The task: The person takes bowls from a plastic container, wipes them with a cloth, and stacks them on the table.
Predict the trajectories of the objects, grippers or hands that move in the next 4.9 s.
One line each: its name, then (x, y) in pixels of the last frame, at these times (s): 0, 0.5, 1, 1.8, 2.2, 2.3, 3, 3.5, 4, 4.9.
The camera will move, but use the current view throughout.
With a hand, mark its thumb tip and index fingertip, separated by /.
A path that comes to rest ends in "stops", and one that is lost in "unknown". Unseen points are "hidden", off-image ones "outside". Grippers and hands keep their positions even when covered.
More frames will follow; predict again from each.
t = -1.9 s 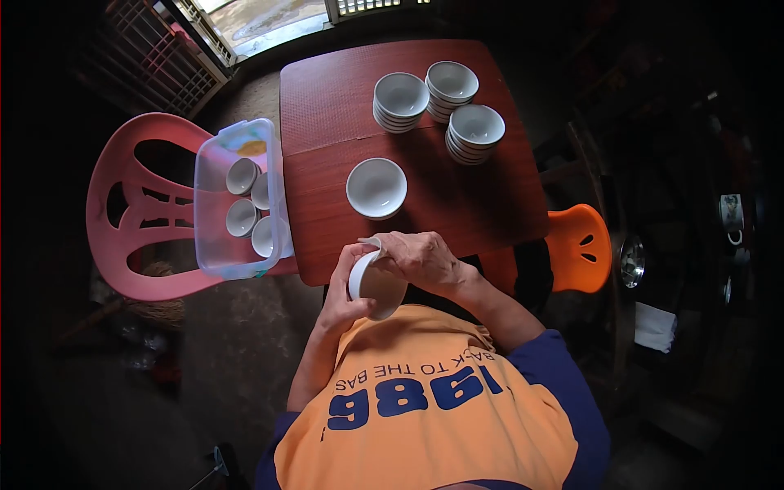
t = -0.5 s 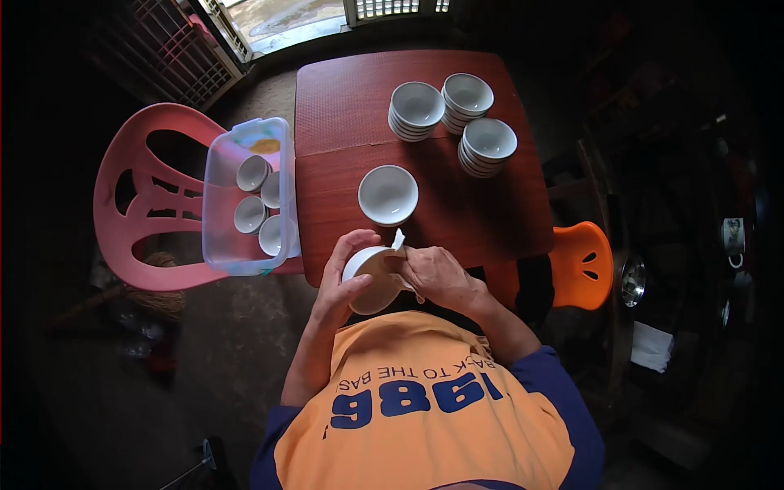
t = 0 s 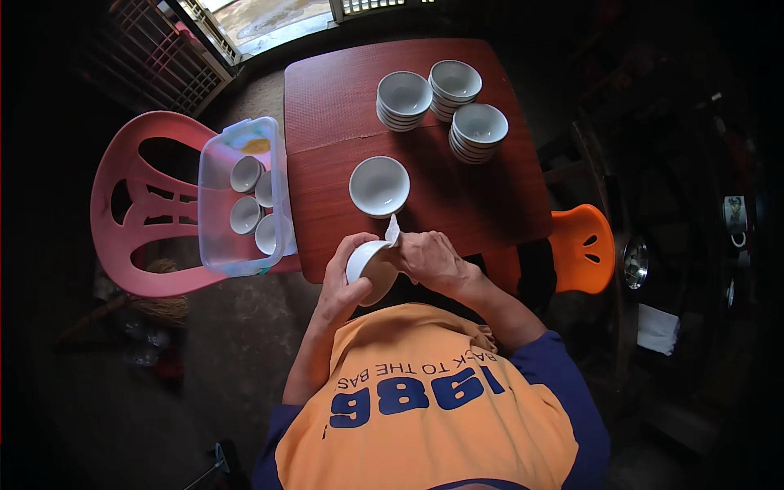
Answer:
white ceramic bowl: (371, 272) (367, 265) (363, 258) (341, 253) (339, 250) (342, 255) (339, 254) (328, 249) (320, 251) (315, 245)
small white cloth: (392, 235) (395, 260) (395, 289) (343, 268) (331, 261) (343, 273) (326, 269) hidden hidden hidden
left hand: (366, 285)/(372, 242) (370, 279)/(359, 228) (388, 278)/(347, 239) (315, 261)/(328, 225) (326, 278)/(316, 230) (326, 272)/(323, 229) (304, 255)/(327, 231) (310, 263)/(311, 230) (299, 259)/(300, 231) (308, 260)/(298, 226)
right hand: (381, 259)/(388, 249) (380, 261)/(382, 263) (371, 277)/(373, 298) (360, 295)/(348, 263) (347, 293)/(334, 285) (356, 280)/(345, 273) (341, 284)/(330, 273) (335, 288)/(319, 270) (341, 298)/(320, 285) (333, 292)/(314, 279)

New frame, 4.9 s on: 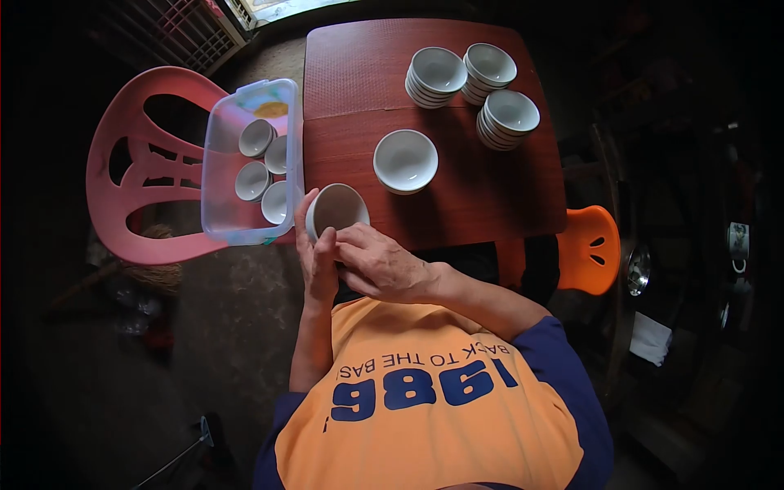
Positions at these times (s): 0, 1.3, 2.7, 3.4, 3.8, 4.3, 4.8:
white ceramic bowl: (337, 216) (358, 258) (405, 157) (458, 128) (460, 122) stops
small white cloth: hidden (352, 218) (438, 221) (462, 181) (460, 186) (415, 252) (416, 258)
stack of white bowls: (405, 163) (405, 163) (405, 163) (445, 147) (450, 138) stops
left hand: (329, 231)/(317, 194) (352, 256)/(349, 221) (381, 155)/(365, 178) (415, 101)/(439, 120) (415, 134)/(421, 136) (272, 212)/(271, 200) (280, 218)/(280, 213)
right hand: (351, 269)/(331, 254) (368, 230)/(368, 219) (445, 210)/(438, 192) (466, 167)/(464, 140) (467, 180)/(469, 161) (424, 239)/(415, 232) (424, 246)/(416, 239)

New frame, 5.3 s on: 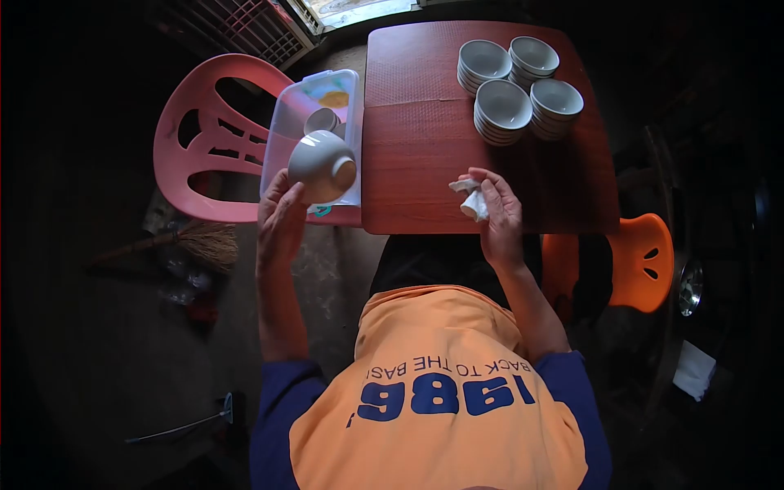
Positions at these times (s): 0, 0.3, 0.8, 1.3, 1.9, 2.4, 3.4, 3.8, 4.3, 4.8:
small white cloth: (472, 200) (388, 218) hidden hidden (414, 255) (406, 251) (386, 240) (400, 241) (416, 241) hidden
white ceramic bowl: (322, 167) (385, 249) (383, 261) (381, 272) (396, 269) (377, 268) (371, 252) (400, 267) (403, 268) hidden
left hand: (297, 185)/(308, 168) (381, 263)/(389, 238) (375, 286)/(382, 269) (373, 292)/(380, 276) (381, 292)/(388, 276) (387, 283)/(388, 262) (387, 285)/(382, 268) (399, 292)/(399, 283) (396, 298)/(396, 286) (387, 286)/(384, 267)
right hand: (487, 185)/(470, 174) (395, 250)/(385, 221) (366, 263)/(357, 245) (361, 248)/(351, 235) (387, 231)/(372, 238) (375, 255)/(368, 233) (356, 276)/(353, 256) (391, 234)/(393, 241) (400, 224)/(398, 244) (368, 263)/(361, 239)

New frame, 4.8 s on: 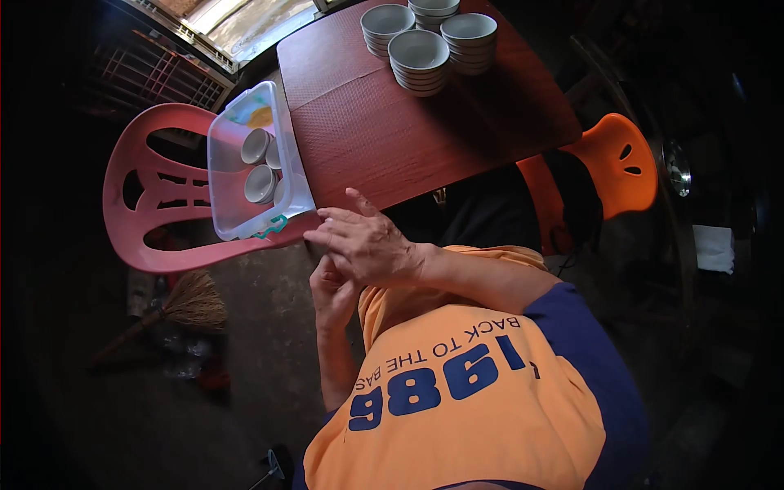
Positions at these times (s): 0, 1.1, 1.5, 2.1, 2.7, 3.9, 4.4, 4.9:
white ceramic bowl: hidden (364, 255) (363, 262) (355, 254) (348, 247) (358, 241) (355, 255) (354, 268)
left hand: (363, 272)/(352, 253) (373, 281)/(365, 257) (371, 288)/(367, 271) (357, 269)/(351, 259) (349, 272)/(339, 245) (358, 279)/(346, 252) (361, 279)/(356, 260) (372, 285)/(367, 266)
right hand: (333, 252)/(318, 230) (348, 235)/(350, 230) (343, 231)/(352, 237) (327, 260)/(316, 240) (340, 222)/(326, 211) (355, 197)/(345, 213) (333, 272)/(315, 254) (333, 260)/(326, 250)

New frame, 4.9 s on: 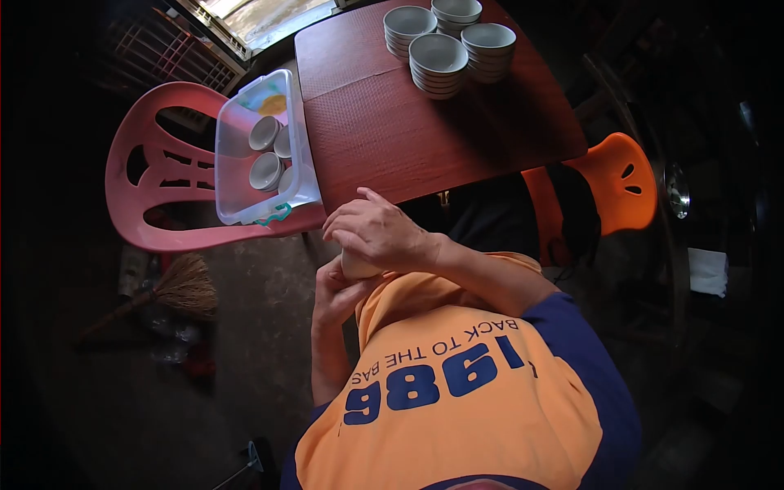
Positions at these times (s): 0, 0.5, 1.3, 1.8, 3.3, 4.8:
small white cloth: hidden hidden hidden hidden (337, 199) (402, 219)
white ceramic bowl: (359, 261) (341, 236) (355, 250) (364, 258) (356, 233) (368, 228)
left hand: (376, 279)/(372, 260) (358, 263)/(347, 229) (370, 272)/(367, 253) (369, 285)/(370, 265) (356, 252)/(350, 236) (352, 263)/(350, 233)
right hand: (340, 251)/(333, 240) (343, 236)/(328, 197) (339, 244)/(341, 233) (353, 223)/(354, 234) (350, 217)/(336, 199) (372, 176)/(365, 201)

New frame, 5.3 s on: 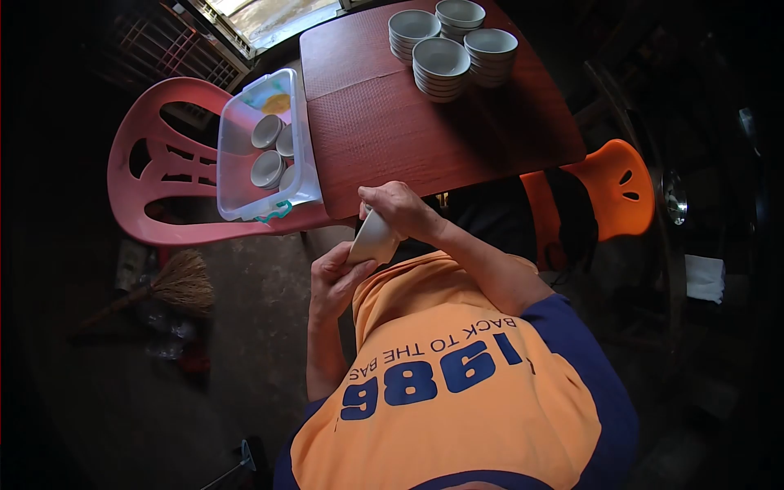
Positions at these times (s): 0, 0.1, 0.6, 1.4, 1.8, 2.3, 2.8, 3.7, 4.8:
small white cloth: (366, 208) (398, 218) (344, 211) hidden hidden (398, 227) (398, 217) (397, 187) (373, 190)
white ceramic bowl: (374, 236) (375, 234) (365, 235) (355, 248) (369, 233) (367, 234) (370, 228) (382, 237) (364, 223)
left hand: (374, 264)/(375, 248) (373, 263)/(373, 248) (366, 258)/(364, 242) (360, 264)/(360, 249) (361, 256)/(361, 241) (352, 255)/(352, 244) (353, 258)/(352, 235) (377, 265)/(378, 244) (357, 247)/(339, 224)
right hand: (359, 199)/(365, 217) (368, 185)/(363, 207) (353, 202)/(339, 207) (344, 229)/(350, 221) (364, 186)/(370, 209) (368, 188)/(373, 214) (378, 173)/(372, 198) (387, 159)/(381, 187) (378, 174)/(371, 203)

